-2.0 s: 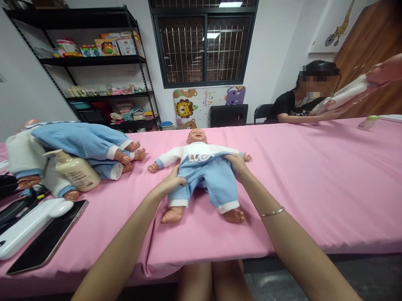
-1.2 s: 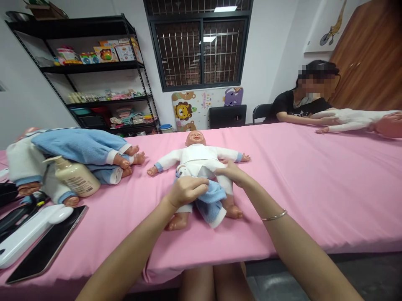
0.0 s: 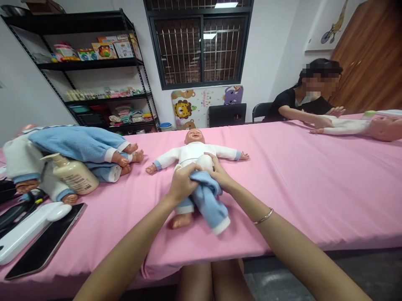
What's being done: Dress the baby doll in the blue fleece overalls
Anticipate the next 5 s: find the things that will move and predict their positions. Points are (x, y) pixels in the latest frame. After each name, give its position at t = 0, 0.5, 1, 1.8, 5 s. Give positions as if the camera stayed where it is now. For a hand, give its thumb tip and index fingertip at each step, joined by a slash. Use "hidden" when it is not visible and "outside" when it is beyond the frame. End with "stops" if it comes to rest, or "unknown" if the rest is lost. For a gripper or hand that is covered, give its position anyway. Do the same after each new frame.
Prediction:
blue fleece overalls: (203, 192) (203, 179) (204, 179) (202, 186) (202, 169)
left hand: (198, 176)/(202, 174) (201, 158)/(200, 160) (213, 155)/(213, 154) (189, 165)/(187, 167) (180, 162)/(181, 164)
right hand: (200, 168)/(203, 154) (215, 169)/(210, 153) (214, 172)/(214, 172) (211, 169)/(211, 169) unknown

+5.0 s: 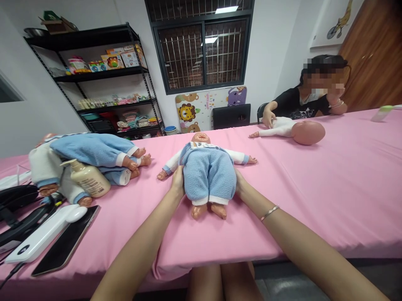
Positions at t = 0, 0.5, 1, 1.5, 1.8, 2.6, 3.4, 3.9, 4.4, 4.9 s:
baby doll in white top with blue cuffs: (205, 156) (208, 165) (207, 168) (208, 168) (206, 168) (208, 171) stops
blue fleece overalls: (209, 171) (216, 183) (213, 191) (214, 191) (213, 191) (217, 205) (221, 207) (221, 209) (217, 199) (215, 220)
left hand: (187, 165)/(188, 167) (189, 178)/(189, 175) (186, 168)/(189, 169) (190, 165)/(188, 166) (187, 163)/(187, 165) (206, 190)/(212, 189) (212, 197)/(223, 196) (207, 212)/(222, 226) (191, 160)/(195, 177) (216, 193)/(234, 185)

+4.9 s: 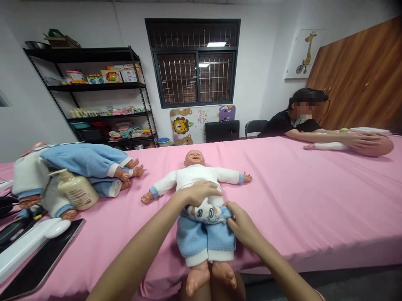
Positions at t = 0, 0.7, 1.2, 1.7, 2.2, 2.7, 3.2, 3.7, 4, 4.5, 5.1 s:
baby doll in white top with blue cuffs: (198, 183) (191, 174) (190, 176) (191, 178) (193, 178) (194, 179) (198, 178) stops
blue fleece overalls: (206, 230) (197, 230) (195, 226) (193, 221) (195, 229) (195, 235) (194, 230) (196, 227) (197, 224) (202, 228) (204, 212)
left hand: (207, 203)/(224, 195) (203, 180)/(207, 182) (196, 190)/(210, 180) (198, 253)/(220, 227) (191, 242)/(204, 241) (182, 264)/(198, 269) (181, 255)/(200, 231) (206, 251)/(191, 198) (210, 248)/(215, 217) (198, 230)/(209, 222) (210, 195)/(214, 181)
right hand: (230, 219)/(222, 212) (204, 266)/(200, 269) (221, 256)/(212, 250) (221, 256)/(214, 251) (200, 208)/(204, 196) (218, 184)/(215, 198) (216, 198)/(209, 203) (219, 202)/(211, 207) (224, 196)/(217, 203) (204, 202)/(202, 194) (216, 222)/(207, 200)

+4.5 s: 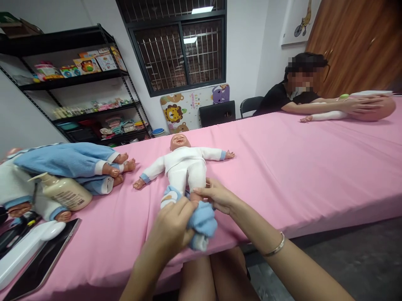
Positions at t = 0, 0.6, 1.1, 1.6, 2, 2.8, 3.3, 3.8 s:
blue fleece overalls: (190, 216) (193, 200) (197, 197) (201, 199) (197, 199) (195, 195) (193, 191) (195, 188)
left hand: (187, 218)/(197, 209) (198, 182)/(203, 167) (190, 187)/(201, 172) (201, 203)/(195, 170) (194, 191)/(195, 170) (192, 183)/(201, 180) (172, 191)/(175, 176) (175, 187)/(176, 183)
right hand: (192, 190)/(192, 182) (205, 208)/(197, 187) (205, 183)/(200, 165) unknown

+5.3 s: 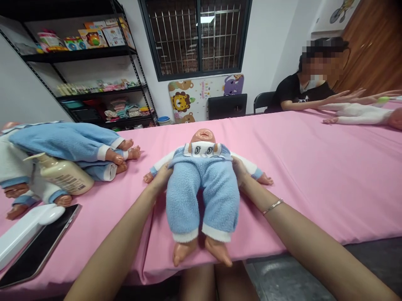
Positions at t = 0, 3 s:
blue fleece overalls: (203, 184) (210, 195)
left hand: (182, 167)/(183, 169) (174, 185)/(180, 181)

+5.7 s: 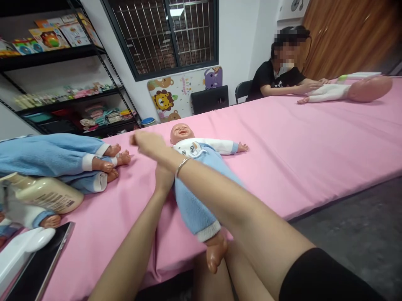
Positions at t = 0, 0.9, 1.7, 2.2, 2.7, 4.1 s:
left hand: (175, 162)/(168, 150) (174, 161)/(165, 148) (165, 165)/(165, 164) (145, 154)/(141, 148) (139, 168)/(133, 168) (206, 145)/(206, 136)
right hand: (140, 146)/(138, 141) (167, 137)/(172, 135) (158, 147)/(162, 148) (172, 136)/(173, 132) (204, 140)/(210, 144) (225, 133)/(252, 115)

